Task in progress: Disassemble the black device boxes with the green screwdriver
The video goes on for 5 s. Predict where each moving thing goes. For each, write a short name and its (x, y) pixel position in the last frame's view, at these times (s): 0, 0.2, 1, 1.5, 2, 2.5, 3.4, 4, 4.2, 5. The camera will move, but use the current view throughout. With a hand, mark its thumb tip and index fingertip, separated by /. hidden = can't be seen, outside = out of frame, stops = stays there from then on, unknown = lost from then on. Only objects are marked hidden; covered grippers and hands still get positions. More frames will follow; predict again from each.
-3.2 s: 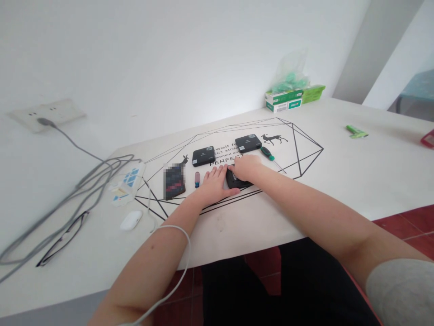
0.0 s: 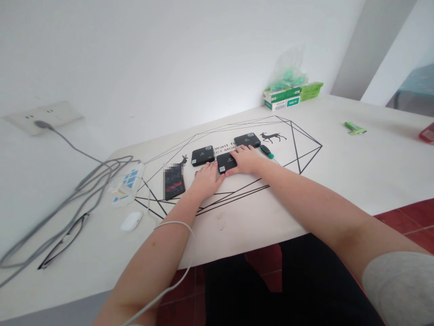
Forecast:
black device box: (227, 162) (225, 162) (223, 151) stops
black device box: (247, 140) (247, 140) (247, 140) (247, 141) (249, 141) (248, 138) (246, 144) (246, 144) (246, 141) (219, 159)
left hand: (223, 174)/(218, 162) (224, 175)/(219, 161) (226, 177)/(228, 170) (226, 177)/(227, 170) (226, 178)/(227, 170) (226, 178)/(226, 170) (226, 178)/(226, 170) (226, 178)/(226, 169) (226, 178)/(226, 170) (213, 159)/(208, 156)
right hand: (224, 174)/(231, 155) (224, 172)/(230, 154) (230, 156)/(236, 147) (236, 151)/(249, 140) (241, 151)/(255, 138) (243, 143)/(256, 137) (240, 155)/(252, 140) (240, 153)/(253, 141) (241, 145)/(254, 137) (222, 140)/(224, 155)

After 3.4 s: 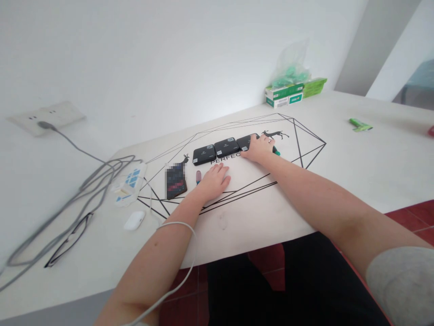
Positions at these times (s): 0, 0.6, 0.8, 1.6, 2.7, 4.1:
black device box: (248, 142) (248, 142) (248, 139) (221, 157) (243, 179) (245, 183)
green and black screwdriver: (276, 151) (276, 151) (276, 151) (276, 151) hidden (227, 144)
left hand: (228, 177)/(228, 169) (228, 176)/(228, 168) (228, 177)/(228, 169) (215, 158)/(210, 155) (227, 170)/(224, 180) (238, 181)/(235, 171)
right hand: (241, 153)/(254, 139) (242, 151)/(255, 139) (242, 143)/(256, 136) (224, 138)/(226, 153) (246, 165)/(249, 162) (224, 151)/(223, 132)

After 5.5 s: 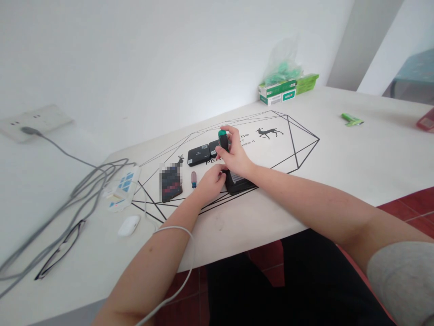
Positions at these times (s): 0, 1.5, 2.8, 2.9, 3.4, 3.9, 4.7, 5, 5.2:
right hand: (217, 147)/(220, 128) (213, 150)/(211, 136) (214, 151)/(213, 132) (214, 150)/(214, 134) (222, 143)/(212, 131) (224, 141)/(210, 136) (221, 142)/(212, 135) (223, 141)/(212, 136) (214, 145)/(213, 138)

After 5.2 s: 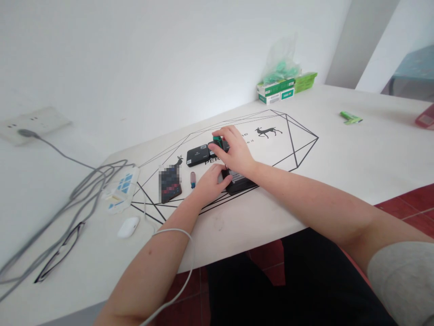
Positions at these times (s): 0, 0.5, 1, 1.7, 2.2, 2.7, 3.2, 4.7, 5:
right hand: (212, 145)/(211, 138) (219, 146)/(212, 135) (222, 142)/(209, 135) (212, 148)/(209, 139) (221, 145)/(209, 136) (214, 149)/(210, 134) (213, 150)/(210, 136) (215, 148)/(211, 135) (215, 146)/(213, 132)

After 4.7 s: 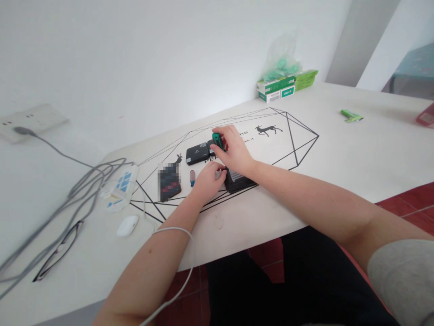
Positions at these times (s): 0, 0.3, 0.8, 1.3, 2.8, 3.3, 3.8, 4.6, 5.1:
left hand: (224, 171)/(225, 172) (224, 172)/(225, 171) (222, 172)/(225, 171) (224, 172)/(227, 171) (231, 176)/(231, 168) (239, 193)/(231, 163) stops

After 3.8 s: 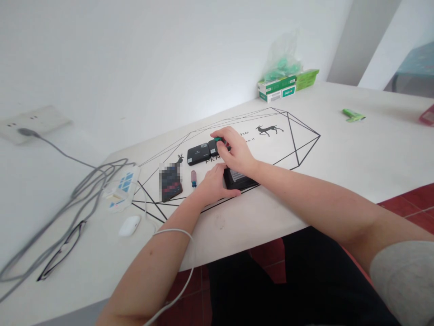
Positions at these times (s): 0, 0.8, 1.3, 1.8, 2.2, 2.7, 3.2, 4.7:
right hand: (220, 142)/(210, 139) (219, 143)/(212, 132) (215, 146)/(211, 133) (214, 145)/(213, 135) (221, 145)/(213, 130) (217, 145)/(212, 131) (213, 147)/(212, 133) (216, 145)/(207, 130)

